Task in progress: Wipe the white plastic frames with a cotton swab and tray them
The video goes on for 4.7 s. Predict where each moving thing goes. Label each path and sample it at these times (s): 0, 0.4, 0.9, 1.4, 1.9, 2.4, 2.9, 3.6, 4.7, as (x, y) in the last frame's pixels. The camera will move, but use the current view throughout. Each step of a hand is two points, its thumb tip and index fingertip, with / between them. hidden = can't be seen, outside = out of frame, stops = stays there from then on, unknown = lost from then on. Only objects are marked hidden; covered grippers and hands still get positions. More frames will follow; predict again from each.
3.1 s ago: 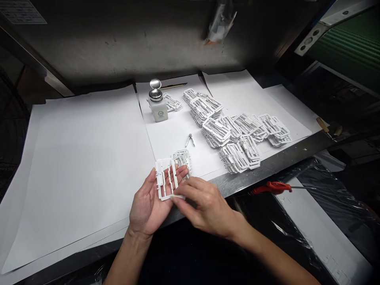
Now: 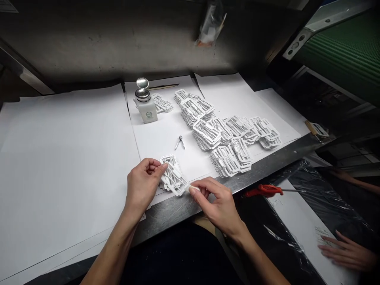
white cotton swab: (193, 188) (187, 191) (183, 188) (176, 212) (168, 216) (183, 209) (167, 192) (168, 232) (184, 193)
white plastic frame: (174, 176) (169, 178) (168, 185) (169, 190) (169, 195) (168, 197) (170, 199) (175, 186) (171, 200)
left hand: (168, 165)/(163, 166) (164, 165)/(161, 164) (161, 164)/(162, 166) (162, 171)/(164, 166) (158, 173)/(182, 172) (155, 172)/(182, 173) (159, 173)/(182, 174) (162, 168)/(176, 166) (162, 181)/(174, 175)
right hand: (194, 191)/(190, 189) (187, 189)/(184, 190) (186, 187)/(182, 187) (182, 207)/(178, 207) (173, 213)/(169, 213) (187, 211)/(182, 209) (171, 196)/(164, 192) (177, 229)/(172, 224) (190, 194)/(185, 191)

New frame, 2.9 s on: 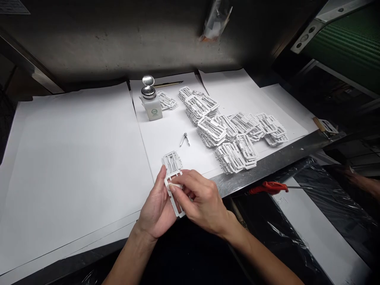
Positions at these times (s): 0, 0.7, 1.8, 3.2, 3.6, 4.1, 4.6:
white cotton swab: (175, 186) (179, 220) (191, 188) (188, 188) (195, 189) (184, 174) (189, 207)
white plastic frame: (177, 194) (181, 181) (178, 195) (149, 175) (148, 184) stops
white plastic frame: (172, 162) (172, 162) (172, 162) (176, 169) (176, 184) (178, 186) (180, 181)
left hand: (167, 169)/(188, 169) (170, 163)/(183, 162) (169, 176)/(181, 170) (163, 168)/(159, 160) (168, 183)/(162, 173) (172, 187)/(165, 174) (172, 185)/(166, 173)
right hand: (179, 190)/(172, 186) (187, 218)/(183, 213) (197, 189)/(192, 186) (185, 177)/(186, 184) (196, 180)/(193, 182) (188, 173)/(186, 173) (189, 195)/(189, 201)

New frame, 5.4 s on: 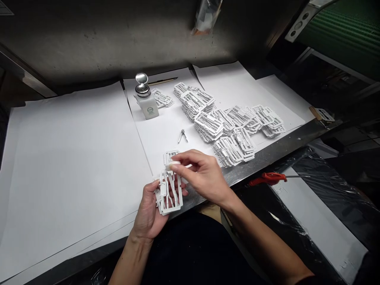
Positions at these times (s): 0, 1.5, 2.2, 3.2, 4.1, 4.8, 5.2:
white cotton swab: (172, 165) (191, 188) (175, 193) (174, 209) (179, 194) (187, 193) (193, 181)
white plastic frame: (167, 195) (155, 184) (160, 163) (139, 188) (145, 186) (144, 177) (145, 179)
white plastic frame: (170, 190) (158, 182) (172, 163) (155, 183) (160, 179) hidden hidden
left hand: (159, 179)/(174, 175) (143, 174)/(162, 165) (175, 165)/(168, 162) (149, 180)/(151, 172) (153, 179)/(156, 169) (163, 174)/(157, 162) (166, 174)/(159, 165)
right hand: (173, 166)/(171, 159) (194, 187)/(193, 189) (177, 188)/(173, 170) (174, 202)/(163, 186) (184, 192)/(181, 192) (187, 181)/(187, 188) (198, 180)/(194, 177)

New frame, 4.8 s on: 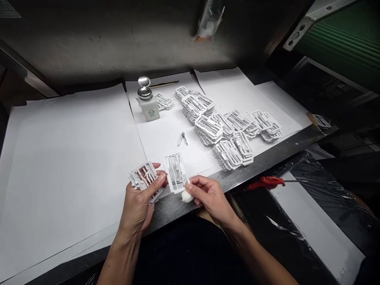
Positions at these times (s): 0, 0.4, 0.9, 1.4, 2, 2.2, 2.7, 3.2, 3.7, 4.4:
white cotton swab: (187, 196) (194, 184) (193, 194) (187, 189) (181, 183) (182, 187) (172, 177) (182, 162) (187, 182) (185, 166)
white plastic frame: (144, 180) (145, 181) (145, 182) (151, 183) (149, 164) (148, 169) (153, 185) stops
white plastic frame: (176, 173) (173, 174) (173, 175) (160, 185) hidden hidden hidden hidden hidden hidden
white plastic frame: hidden hidden hidden (174, 167) (171, 168) (171, 169) (177, 186) (179, 186) (176, 180) (178, 181)
left hand: (164, 177)/(158, 165) (166, 177)/(160, 168) (166, 179)/(160, 169) (168, 179)/(167, 170) (166, 168)/(161, 160) (165, 173)/(161, 162) (171, 188)/(168, 179) (171, 189)/(167, 179) (169, 184)/(161, 172) (172, 186)/(164, 174)
right hand: (187, 185)/(187, 191) (198, 183)/(194, 180) (194, 187)/(192, 190) (173, 208)/(166, 199) (181, 176)/(180, 177) (182, 180)/(181, 180) (175, 177)/(171, 170) (184, 165)/(182, 160) (186, 181)/(184, 179) (184, 169)/(182, 165)

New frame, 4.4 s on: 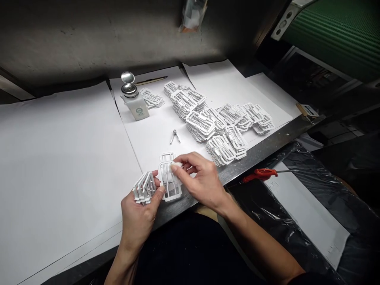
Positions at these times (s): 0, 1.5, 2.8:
white cotton swab: (176, 165) (177, 168) (181, 200)
white plastic frame: (144, 188) (151, 195) (147, 187)
white plastic frame: (170, 181) (159, 192) (156, 187)
left hand: (164, 187)/(155, 175) (148, 184)/(164, 178) (147, 179)/(157, 168)
right hand: (175, 169)/(173, 165) (179, 168)/(175, 166) (182, 192)/(183, 199)

